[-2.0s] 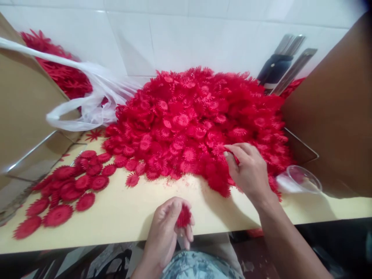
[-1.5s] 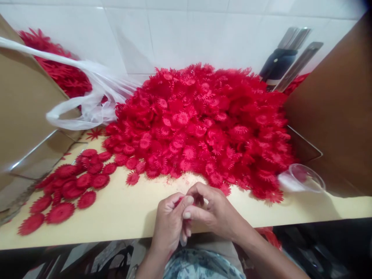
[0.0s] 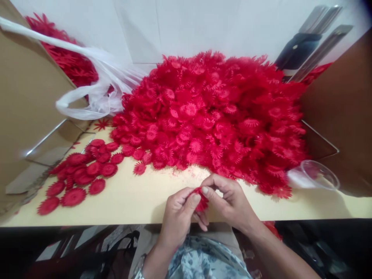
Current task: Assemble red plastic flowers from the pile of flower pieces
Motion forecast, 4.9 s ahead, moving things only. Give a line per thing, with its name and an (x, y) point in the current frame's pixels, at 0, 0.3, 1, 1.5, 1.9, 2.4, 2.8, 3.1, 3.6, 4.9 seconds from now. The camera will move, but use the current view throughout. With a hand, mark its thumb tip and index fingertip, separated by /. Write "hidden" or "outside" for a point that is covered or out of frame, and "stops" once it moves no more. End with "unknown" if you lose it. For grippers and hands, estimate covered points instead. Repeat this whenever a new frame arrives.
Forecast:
stack of red plastic flower pieces: (201, 201) (199, 199) (189, 204) (189, 211) (195, 196) (196, 193) (196, 195) (187, 194) (190, 194) (196, 190)
left hand: (201, 193)/(205, 202) (197, 194)/(201, 204) (193, 191)/(192, 203) (190, 190)/(190, 212) (197, 188)/(199, 189) (194, 184)/(202, 187) (193, 188)/(198, 197) (185, 184)/(193, 193) (196, 187)/(195, 195) (193, 184)/(200, 188)
right hand: (202, 189)/(204, 196) (205, 185)/(205, 194) (205, 182)/(201, 181) (214, 167)/(213, 176) (227, 147)/(220, 145) (195, 192)/(200, 187) (201, 186)/(200, 196) (223, 164)/(219, 171) (252, 125)/(242, 116) (189, 198)/(194, 192)

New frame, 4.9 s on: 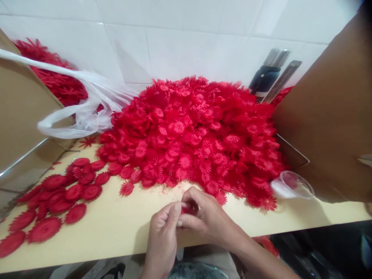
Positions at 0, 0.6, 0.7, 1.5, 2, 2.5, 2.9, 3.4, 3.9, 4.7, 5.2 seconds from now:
stack of red plastic flower pieces: (186, 210) (185, 218) (182, 217) (179, 222) (178, 219) (181, 216) (177, 216) (178, 219) (175, 222) (182, 217) (173, 218)
left hand: (183, 204)/(190, 207) (184, 210)/(187, 205) (182, 207)/(185, 209) (179, 212)/(182, 220) (177, 205)/(177, 225) (182, 213)/(184, 221) (177, 214)/(183, 221) (179, 212)/(182, 216) (177, 207)/(176, 218) (184, 218)/(187, 226) (176, 208)/(180, 207)
right hand: (179, 220)/(184, 213) (186, 206)/(178, 209) (186, 207)/(179, 205) (192, 163)/(189, 160) (173, 224)/(178, 221) (180, 208)/(181, 214) (179, 215)/(178, 214) (223, 145)/(219, 140) (187, 213)/(180, 208) (186, 206)/(184, 213) (210, 145)/(204, 135)

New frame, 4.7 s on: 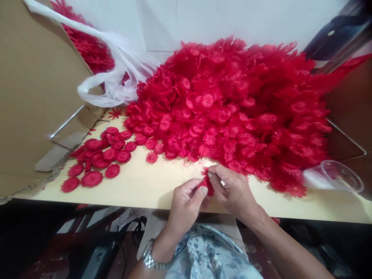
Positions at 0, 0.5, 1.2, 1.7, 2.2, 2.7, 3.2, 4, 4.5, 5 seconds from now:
stack of red plastic flower pieces: (205, 185) (198, 184) (187, 184) (191, 176) (208, 180) (212, 180) (211, 176) (208, 179) (212, 180) (211, 177)
left hand: (206, 186)/(208, 194) (202, 176)/(203, 177) (190, 174)/(194, 181) (195, 167)/(196, 171) (208, 169)/(202, 188) (212, 179)/(214, 192) (212, 173)/(214, 177) (202, 172)/(207, 190) (216, 175)/(211, 177) (219, 173)/(208, 168)
right hand: (210, 177)/(207, 183) (243, 118)/(237, 108) (210, 141)/(206, 135) (236, 132)/(228, 131) (201, 183)/(204, 180) (216, 176)/(212, 183) (253, 110)/(241, 102) (206, 179)/(209, 174) (261, 175)/(265, 153) (320, 174)/(315, 184)

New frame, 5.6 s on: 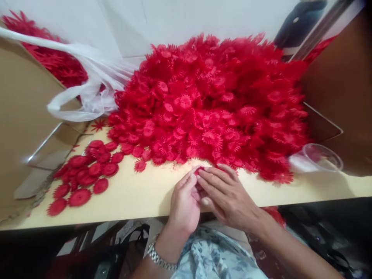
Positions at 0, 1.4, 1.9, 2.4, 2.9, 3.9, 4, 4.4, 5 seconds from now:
stack of red plastic flower pieces: (199, 174) hidden hidden hidden hidden (172, 184) (173, 184) (181, 190) (183, 193)
left hand: (197, 173)/(202, 171) (183, 173)/(187, 184) (144, 169)/(166, 153) (110, 184)/(128, 154) (98, 176)/(118, 149) (160, 166)/(172, 162) (159, 168)/(170, 162) (169, 172)/(183, 164) (189, 188)/(188, 184)
right hand: (206, 199)/(196, 181) (192, 201)/(178, 195) (148, 192)/(152, 153) (122, 191)/(134, 148) (116, 201)/(125, 151) (186, 153)/(172, 147) (179, 171)/(173, 165) (182, 187)/(181, 187) (196, 183)/(192, 183)

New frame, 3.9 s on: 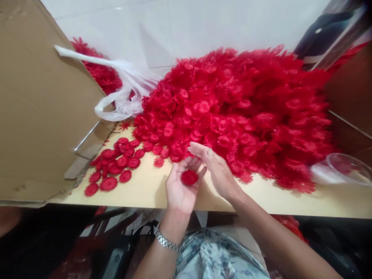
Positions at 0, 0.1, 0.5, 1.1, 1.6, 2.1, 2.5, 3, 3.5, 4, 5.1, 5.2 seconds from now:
stack of red plastic flower pieces: (189, 178) (189, 179) (197, 184) (198, 187) (201, 186) (205, 186) (203, 188) (203, 188) (204, 191) (201, 188) (208, 187) (208, 191)
red plastic flower piece: hidden hidden hidden hidden hidden hidden hidden hidden hidden hidden (210, 175) (222, 165)
left hand: (179, 162)/(189, 158) (178, 163)/(188, 158) (186, 167)/(199, 161) (204, 183)/(203, 179) (207, 181)/(206, 192) (206, 183)/(211, 197) (206, 185)/(209, 189) (205, 185)/(207, 195) (202, 186)/(208, 200) (208, 191)/(206, 194) (204, 185)/(205, 200) (205, 184)/(206, 196)
right hand: (205, 149)/(191, 144) (197, 166)/(191, 161) (197, 181)/(196, 181) (211, 179)/(207, 179) (210, 186)/(209, 185) (211, 186)/(210, 194) (210, 185)/(204, 182) (206, 190)/(207, 185) (209, 186)/(209, 191) (208, 183)/(209, 190) (215, 171)/(215, 181) (221, 166)/(221, 175)

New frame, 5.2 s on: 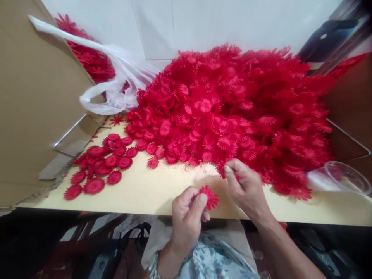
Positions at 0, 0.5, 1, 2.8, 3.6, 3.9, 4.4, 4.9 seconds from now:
stack of red plastic flower pieces: (208, 198) (200, 188) (199, 189) (208, 185) (212, 153) (201, 175) (202, 185) (205, 189)
red plastic flower piece: (224, 170) (214, 179) (214, 180) (239, 182) hidden hidden hidden hidden
left hand: (205, 190)/(206, 204) (205, 185)/(205, 177) (208, 183)/(205, 185) (208, 170)/(198, 183) (212, 137)/(214, 142) (206, 168)/(203, 167) (201, 170)/(206, 176) (204, 189)/(205, 174)
right hand: (222, 171)/(222, 181) (216, 174)/(216, 188) (216, 182)/(213, 187) (244, 178)/(240, 189) (250, 146)/(239, 141) (225, 170)/(214, 167) (207, 185)/(204, 183) (211, 184)/(207, 187)

